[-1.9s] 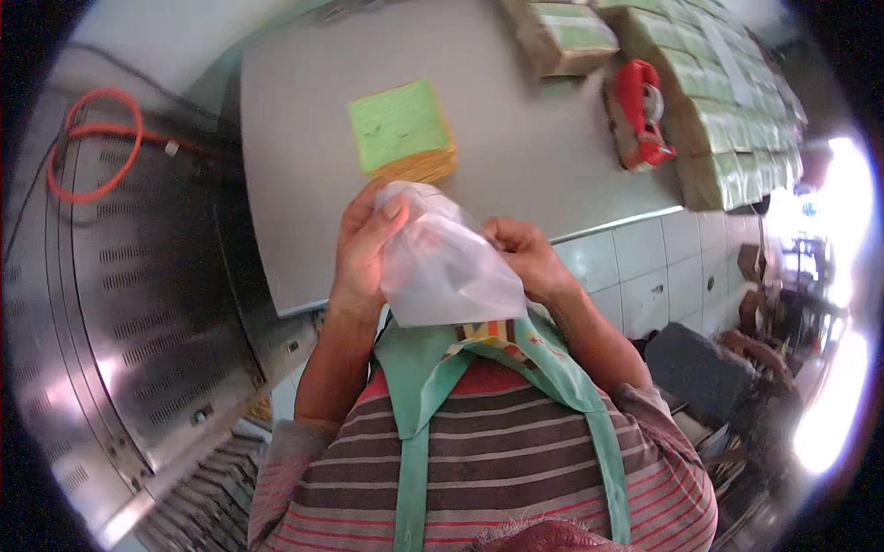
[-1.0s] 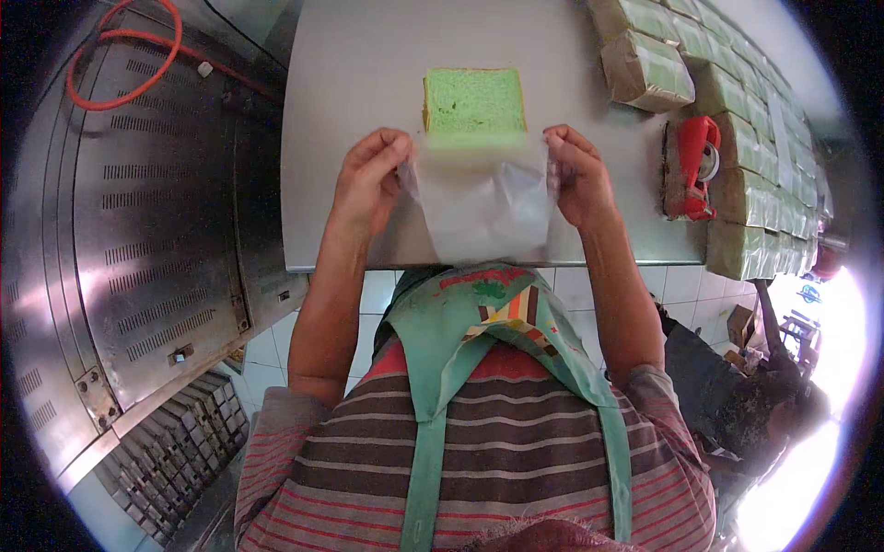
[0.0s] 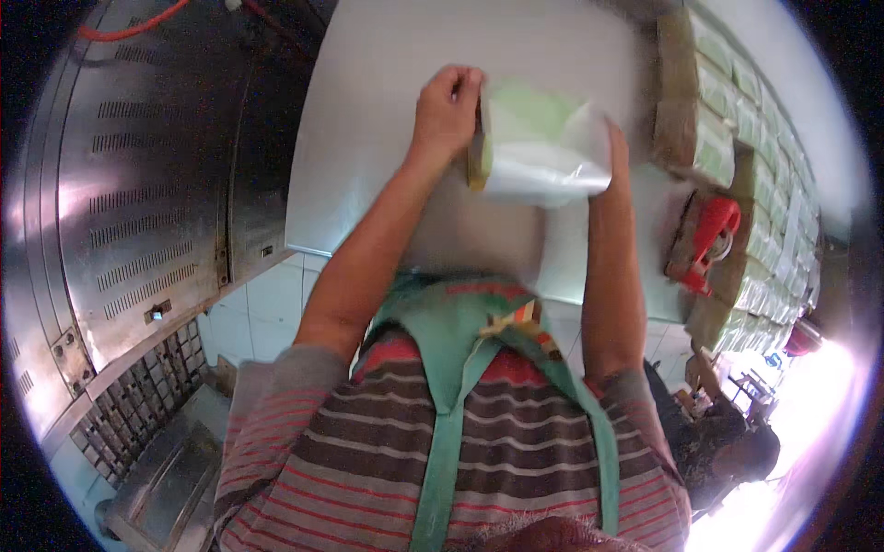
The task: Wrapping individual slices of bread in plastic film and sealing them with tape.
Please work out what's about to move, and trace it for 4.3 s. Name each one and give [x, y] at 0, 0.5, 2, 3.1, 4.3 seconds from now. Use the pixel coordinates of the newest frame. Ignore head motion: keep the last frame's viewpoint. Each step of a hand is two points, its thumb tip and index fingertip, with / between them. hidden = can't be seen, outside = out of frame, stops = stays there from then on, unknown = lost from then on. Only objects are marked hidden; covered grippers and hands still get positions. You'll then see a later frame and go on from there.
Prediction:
clear plastic bag: [544, 141] [559, 127] [532, 155] [520, 191] [451, 191]
stack of green bread slices: [525, 132] [525, 132] [525, 132] [515, 190] [479, 189]
left hand: [477, 78]/[479, 85] [487, 64]/[488, 66] [464, 172]/[456, 146] [453, 224]/[451, 207] [416, 230]/[409, 215]
right hand: [590, 111]/[575, 106] [600, 93]/[583, 81] [564, 186]/[566, 167] [555, 202]/[558, 187] [520, 180]/[519, 158]

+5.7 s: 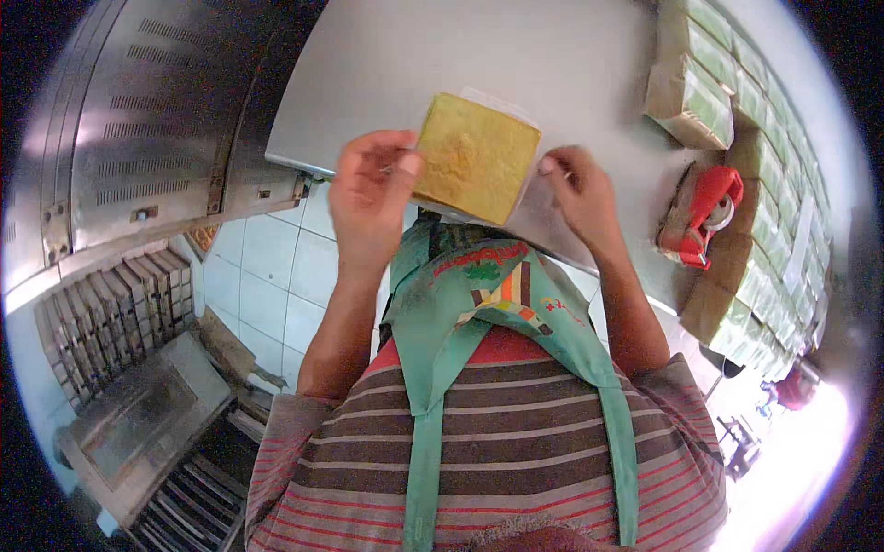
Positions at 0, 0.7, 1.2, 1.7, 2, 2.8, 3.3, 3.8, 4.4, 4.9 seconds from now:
clear plastic bag: [483, 163] [508, 163] [487, 167] [487, 154] [478, 155] [509, 130] [504, 121] [499, 119] [521, 115] [541, 125]
stack of green bread slices: [474, 160] [505, 160] [483, 166] [484, 157] [480, 145] [495, 139] [493, 129] [499, 123] stops
single green bread slice: [475, 156] [553, 112] [602, 89] stops
left hand: [417, 155]/[413, 136] [422, 143]/[433, 139] [428, 132]/[434, 128] [432, 121]/[438, 127] [422, 113]/[423, 118] [430, 74]/[425, 79] [448, 53]/[436, 40] [440, 51]/[428, 42] [440, 139]/[468, 92] [436, 170]/[463, 126]

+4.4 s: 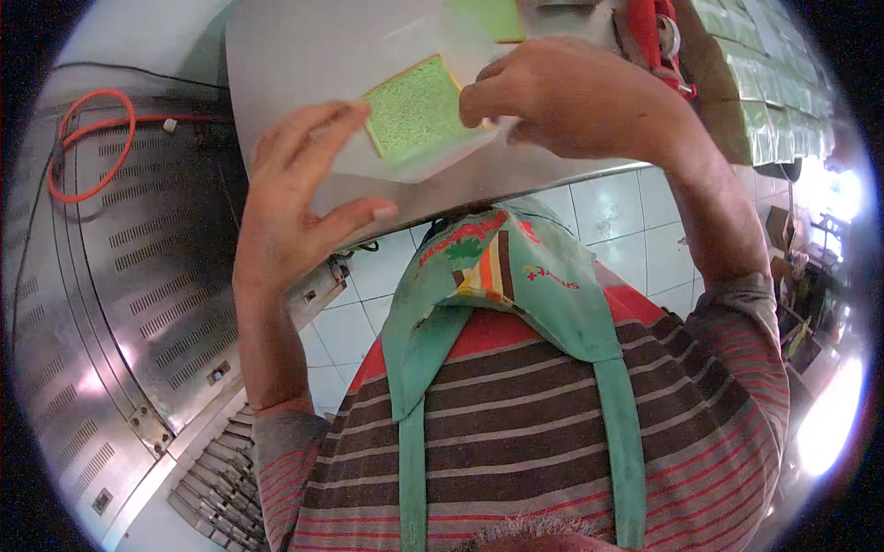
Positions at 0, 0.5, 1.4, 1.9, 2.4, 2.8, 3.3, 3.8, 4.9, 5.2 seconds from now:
clear plastic bag: [412, 108] [424, 105] [412, 123] [418, 121] [421, 119] [435, 118] [448, 134] [431, 129] stops
left hand: [369, 177]/[357, 128] [387, 202]/[375, 155] [364, 59]/[390, 50] [371, 62]/[389, 55] [384, 52]/[409, 50] [413, 91]/[429, 64] [441, 105]/[452, 42] [401, 153]/[371, 89] [388, 144]/[382, 129] [394, 152]/[386, 136]
right hand: [510, 126]/[473, 108] [522, 85]/[500, 61] [452, 174]/[437, 136] [453, 179]/[436, 144] [464, 162]/[445, 129] [449, 158]/[429, 130] [462, 101]/[459, 80] [474, 99]/[476, 90] [490, 100]/[491, 88] [491, 99]/[492, 87]

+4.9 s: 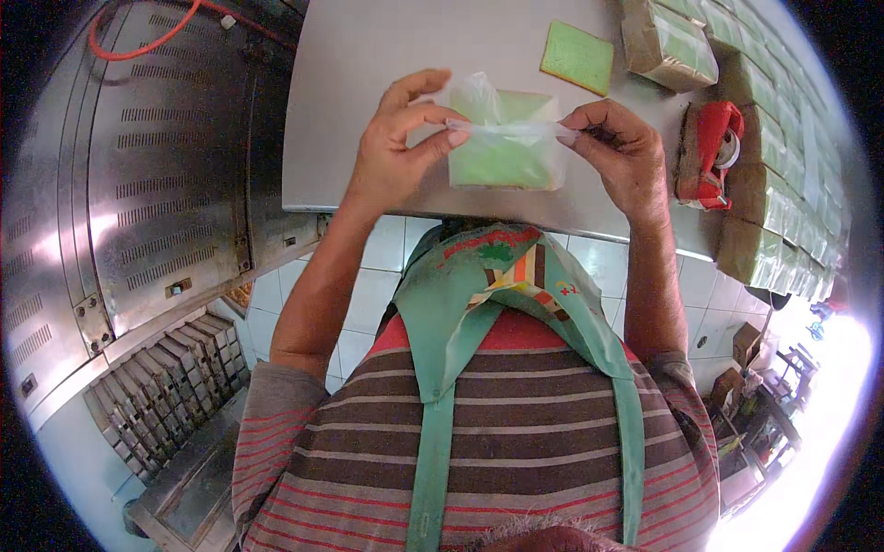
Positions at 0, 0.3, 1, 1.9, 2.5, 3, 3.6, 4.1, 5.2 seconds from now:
left hand: [456, 131]/[458, 115] [456, 141]/[456, 123] [475, 134]/[464, 115] [462, 136]/[465, 114] [483, 159]/[496, 139] [460, 132]/[465, 117] [447, 129]/[462, 99] [462, 138]/[464, 111] [445, 143]/[451, 119]

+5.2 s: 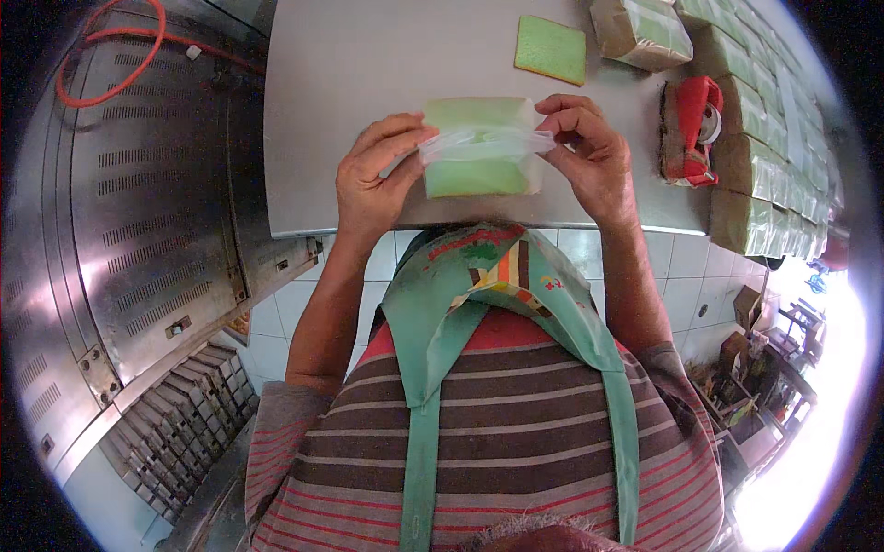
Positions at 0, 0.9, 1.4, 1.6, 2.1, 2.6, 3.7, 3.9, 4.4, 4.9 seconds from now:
clear plastic bag: [482, 145] [476, 149] [480, 145] [483, 141] [486, 116] [487, 113] [544, 137] stops
stack of green bread slices: [479, 146] [474, 150] [480, 147] [483, 142] [486, 117] [488, 114] [544, 139] stops
left hand: [426, 154]/[430, 130] [431, 153]/[430, 126] [435, 140]/[423, 143] [439, 136]/[423, 138] [444, 108]/[432, 73] [453, 98]/[440, 66] [514, 124]/[499, 94] [517, 133]/[502, 102] [516, 137]/[504, 105] [493, 136]/[492, 98]
right hand: [539, 145]/[543, 127] [528, 147]/[523, 125] [524, 136]/[534, 134] [522, 124]/[532, 128] [519, 84]/[527, 80] [706, 155]/[715, 155] [607, 129]/[606, 127] [582, 111]/[588, 108] [574, 126]/[602, 130] [721, 167]/[723, 171]

